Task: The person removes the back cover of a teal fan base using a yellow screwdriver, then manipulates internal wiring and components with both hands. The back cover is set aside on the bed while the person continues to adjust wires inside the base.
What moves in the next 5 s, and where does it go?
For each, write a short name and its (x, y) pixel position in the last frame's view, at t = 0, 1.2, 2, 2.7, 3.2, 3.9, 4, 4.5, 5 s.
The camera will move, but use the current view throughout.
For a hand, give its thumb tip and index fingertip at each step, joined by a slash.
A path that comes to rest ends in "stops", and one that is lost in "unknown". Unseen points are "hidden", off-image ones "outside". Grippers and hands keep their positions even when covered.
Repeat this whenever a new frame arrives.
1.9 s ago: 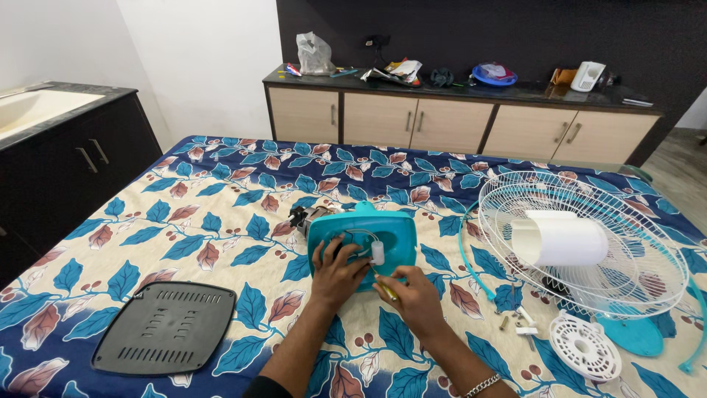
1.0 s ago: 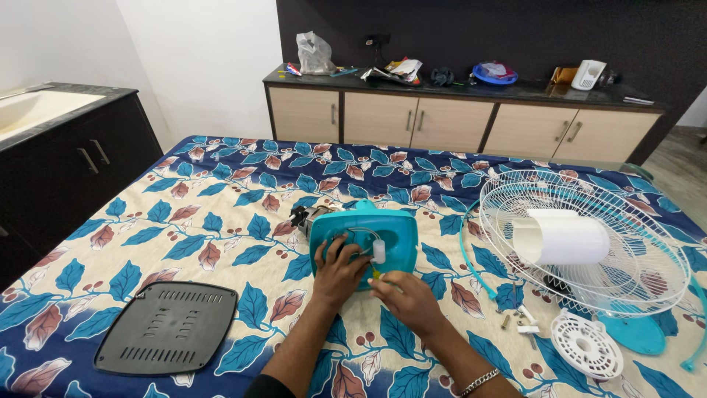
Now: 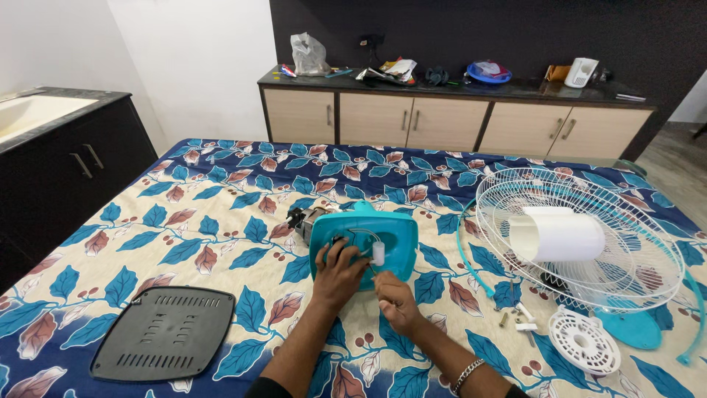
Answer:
right hand: (379, 302)/(387, 304) (392, 282)/(380, 282) (388, 281)/(390, 272) (368, 290)/(367, 276) (379, 294)/(371, 287) (371, 308)/(377, 300) (370, 307)/(378, 302) (372, 308)/(370, 298) (378, 304)/(370, 293)

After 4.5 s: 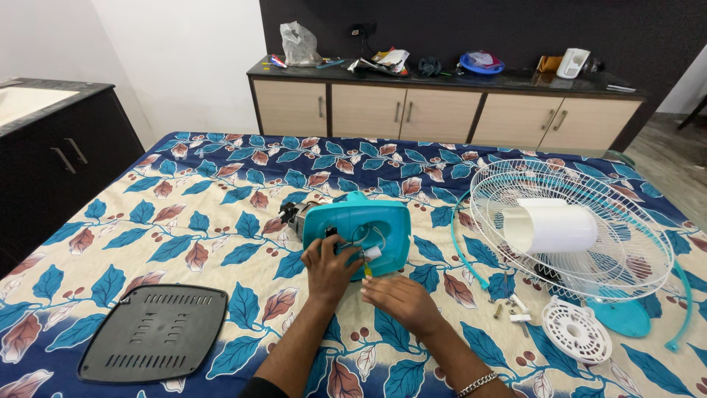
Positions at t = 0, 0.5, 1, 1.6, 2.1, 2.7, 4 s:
right hand: (367, 302)/(365, 292) (373, 298)/(365, 287) (378, 298)/(365, 286) (368, 300)/(366, 283) (373, 288)/(374, 280) (372, 292)/(368, 286) (367, 297)/(360, 289)

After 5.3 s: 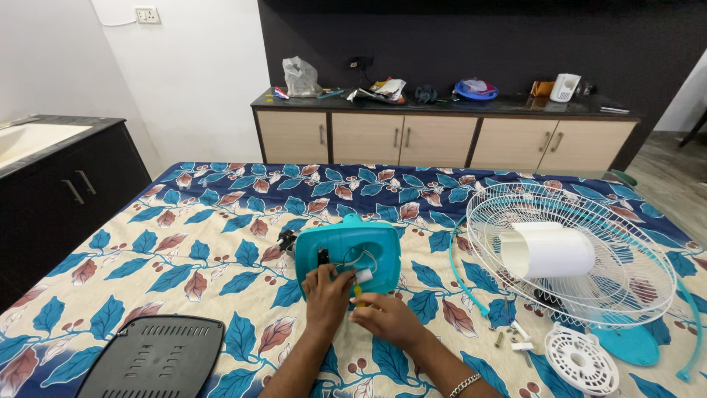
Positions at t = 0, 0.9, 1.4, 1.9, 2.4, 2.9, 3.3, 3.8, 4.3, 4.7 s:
yellow screwdriver: (358, 292) (355, 294) (356, 295) (388, 290) (383, 290) (373, 301) (371, 303) (378, 303) (363, 309) (352, 308)
small white wired capacitor: (363, 275) (364, 278) (366, 277) (365, 280) (359, 295) stops
left hand: (351, 283)/(353, 272) (351, 284)/(356, 273) (351, 288)/(356, 274) (356, 288)/(354, 281) (339, 281)/(335, 277) (224, 328)/(222, 321) (214, 340)/(216, 333) (215, 308)/(212, 295) (322, 292)/(315, 273) (340, 296)/(330, 286)
right hand: (355, 322)/(357, 312) (361, 315)/(356, 306) (361, 318)/(350, 309) (388, 292)/(386, 279) (379, 295)/(375, 284) (370, 309)/(368, 297) (368, 311)/(367, 299) (372, 308)/(377, 294) (361, 322)/(366, 307) (352, 325)/(357, 315)

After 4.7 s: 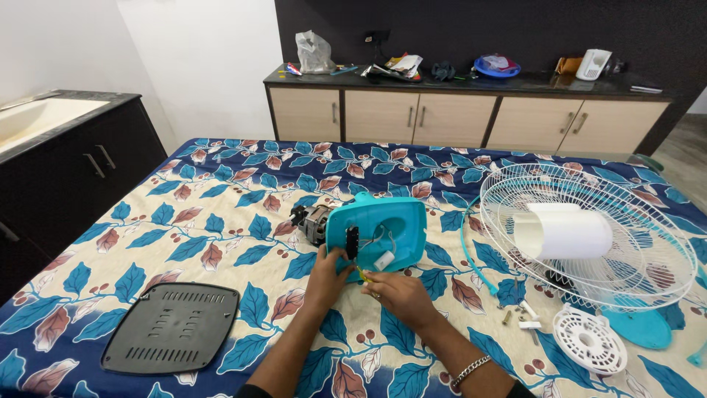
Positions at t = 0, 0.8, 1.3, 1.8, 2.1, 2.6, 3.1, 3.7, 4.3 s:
right hand: (364, 294)/(370, 285) (362, 292)/(369, 284) (362, 292)/(372, 283) (360, 294)/(370, 287) (366, 296)/(361, 289) (365, 301)/(358, 294) (365, 303)/(351, 295) (365, 300)/(355, 292) (371, 294)/(365, 282)

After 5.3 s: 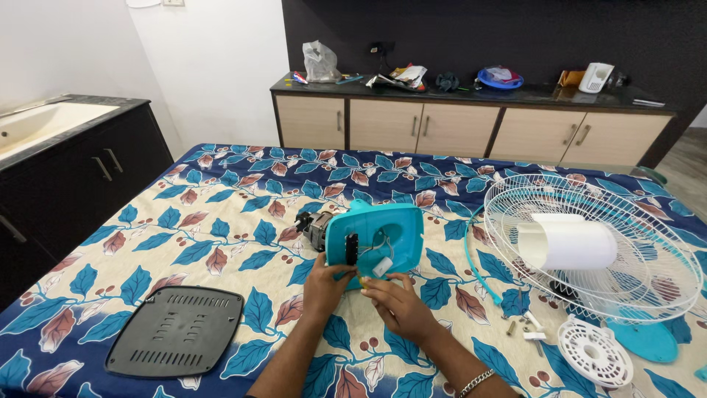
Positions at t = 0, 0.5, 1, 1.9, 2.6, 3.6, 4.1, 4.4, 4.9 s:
yellow screwdriver: (365, 282) (364, 284) (367, 288) (368, 285) (371, 286) (359, 282) (360, 285) (359, 297) (408, 267)
right hand: (374, 302)/(366, 293) (369, 304)/(366, 292) (365, 308)/(371, 289) (370, 304)/(368, 292) (372, 299)/(372, 278) (369, 303)/(364, 294) (366, 306)/(366, 301) (361, 313)/(353, 296) (411, 268)/(399, 263)

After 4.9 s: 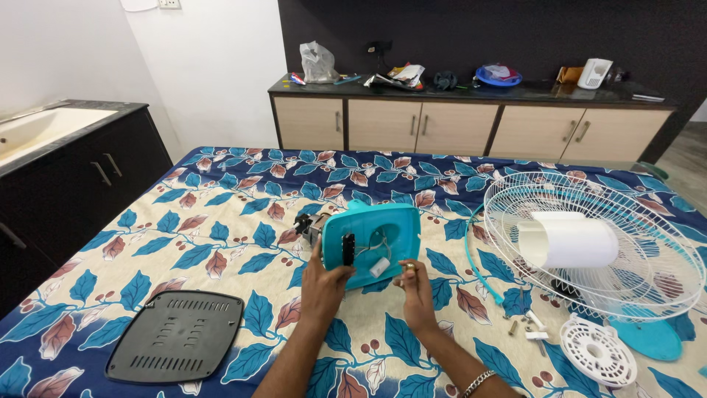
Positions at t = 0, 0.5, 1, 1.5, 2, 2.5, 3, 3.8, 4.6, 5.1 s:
teal fan base with motor: (370, 241) (367, 242) (371, 242) (367, 243) (367, 243) (367, 243) (368, 244) (360, 246) stops
yellow screwdriver: (408, 268) (411, 256) (406, 261) (401, 279) (400, 281) (398, 281) (404, 259) (420, 257) (417, 257) (414, 257)
left hand: (350, 275)/(350, 271) (356, 276)/(347, 275) (353, 268)/(338, 270) (305, 254)/(304, 252) (228, 314)/(222, 314) (227, 305)/(223, 305) (343, 266)/(324, 246) (340, 251)/(326, 249) (342, 249)/(321, 239) (336, 247)/(318, 247)
right hand: (411, 269)/(399, 264) (412, 260)/(404, 258) (407, 262)/(400, 261) (391, 275)/(390, 275) (389, 277)/(390, 277) (386, 279)/(389, 280) (393, 254)/(399, 253) (407, 256)/(416, 254) (402, 256)/(411, 255) (403, 258)/(407, 237)

